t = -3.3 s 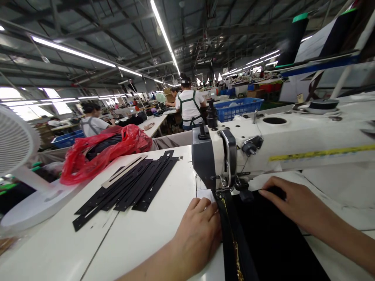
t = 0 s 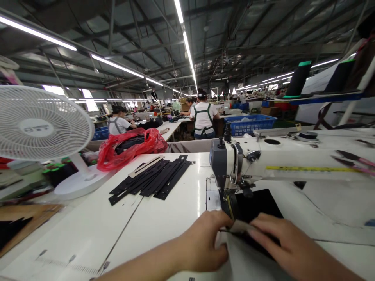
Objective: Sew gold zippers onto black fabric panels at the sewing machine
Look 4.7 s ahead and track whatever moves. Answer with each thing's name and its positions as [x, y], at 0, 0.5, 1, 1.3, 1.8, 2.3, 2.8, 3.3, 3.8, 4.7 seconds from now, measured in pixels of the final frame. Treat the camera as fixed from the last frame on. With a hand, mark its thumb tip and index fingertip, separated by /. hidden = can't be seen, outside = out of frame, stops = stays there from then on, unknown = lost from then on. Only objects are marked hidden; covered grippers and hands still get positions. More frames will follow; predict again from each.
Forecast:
black fabric panel with gold zipper: [255, 212] [265, 227] [260, 218] [261, 220] [262, 214] [257, 212] [260, 214] [257, 206] [258, 207] [259, 203]
black slotted template strip: [233, 215] [235, 226] [233, 225] [235, 226] [234, 218] [232, 214] [232, 215] [231, 206] [230, 203] [228, 201]
left hand: [225, 247]/[236, 229] [243, 259]/[244, 257] [239, 246]/[235, 223] [240, 248]/[235, 224] [234, 231]/[234, 221] [230, 223]/[231, 216] [230, 222]/[229, 216] [226, 211]/[229, 208] [226, 208]/[228, 207] [219, 224]/[229, 214]

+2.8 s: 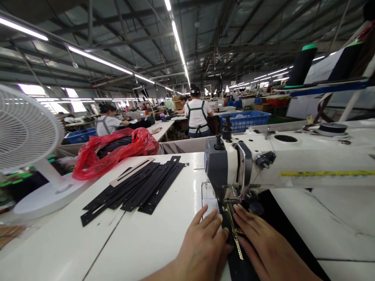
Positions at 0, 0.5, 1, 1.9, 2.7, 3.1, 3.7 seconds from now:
black fabric panel with gold zipper: [270, 228] [265, 217] [265, 218] [267, 215] [268, 213] [267, 211] [263, 205]
black slotted template strip: [234, 230] [232, 218] [230, 214] [229, 214] [230, 207] [230, 209] [227, 206]
left hand: [232, 242]/[231, 232] [226, 226]/[230, 221] [226, 222]/[229, 220] [219, 245]/[231, 230] [228, 223]/[229, 226] [226, 230]/[230, 223] [225, 215]/[225, 218]
right hand: [243, 237]/[232, 214] [239, 220]/[229, 209] [237, 211]/[235, 204] [244, 235]/[235, 230] [247, 229]/[229, 222] [246, 228]/[231, 217] [245, 216]/[229, 214]

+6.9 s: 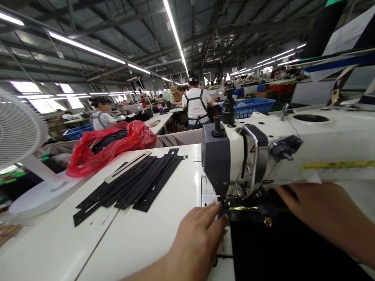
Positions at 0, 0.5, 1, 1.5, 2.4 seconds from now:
black fabric panel with gold zipper: [281, 246] [294, 241] [290, 242] [293, 242] [295, 241]
black slotted template strip: [261, 209] [274, 203] [274, 204] [271, 201] [270, 199]
left hand: [227, 229]/[232, 222] [228, 223]/[231, 217] [230, 220]/[231, 219] [229, 216]/[230, 215] [227, 213]/[229, 214]

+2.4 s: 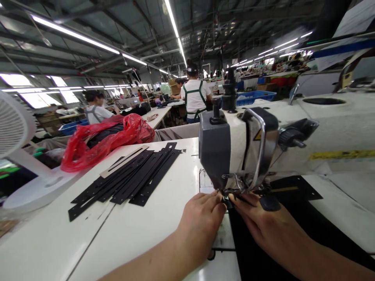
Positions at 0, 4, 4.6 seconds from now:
black slotted template strip: [271, 192] [194, 266] [194, 266]

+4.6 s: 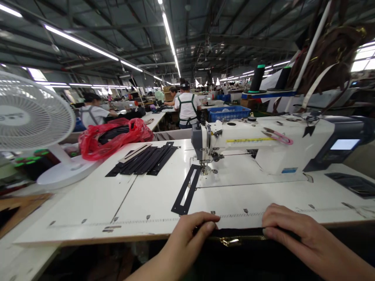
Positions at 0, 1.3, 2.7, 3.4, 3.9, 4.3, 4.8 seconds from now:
black fabric panel with gold zipper: [243, 248] [230, 197] [234, 196] [231, 194] [232, 195] [230, 192] [230, 187]
black slotted template strip: [187, 189] [187, 189] [188, 182] [191, 201] [193, 206] [196, 197] [206, 193]
right hand: [264, 229]/[269, 243] [208, 177]/[208, 181] [219, 191]/[213, 177] [216, 190]/[210, 175] [217, 188]/[211, 176] [214, 192]/[206, 178] [213, 192]/[205, 177]

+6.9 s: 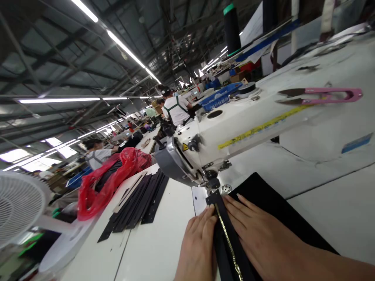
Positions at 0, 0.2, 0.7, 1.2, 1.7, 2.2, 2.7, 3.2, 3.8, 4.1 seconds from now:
black fabric panel with gold zipper: [264, 226] [262, 225] [245, 201] [241, 197] [240, 203] [245, 206] [248, 205] [245, 204] [243, 191] [241, 189]
black slotted template strip: [227, 240] [225, 236] [219, 217] [217, 215] [218, 217] [223, 222] [225, 225] [220, 218] [220, 204] [218, 199]
left hand: [210, 230]/[219, 218] [212, 228]/[219, 217] [213, 208]/[216, 202] [212, 208]/[215, 199] [211, 208]/[216, 201] [213, 211]/[217, 206] [212, 208]/[215, 202] [212, 216]/[216, 213] [209, 200]/[211, 201] [210, 209]/[214, 201]
right hand: [238, 235]/[213, 213] [239, 234]/[214, 214] [234, 214]/[209, 198] [233, 211]/[207, 196] [232, 211]/[207, 194] [234, 212]/[211, 195] [230, 207]/[210, 192] [239, 220]/[211, 202] [227, 201]/[206, 187] [222, 200]/[210, 193]

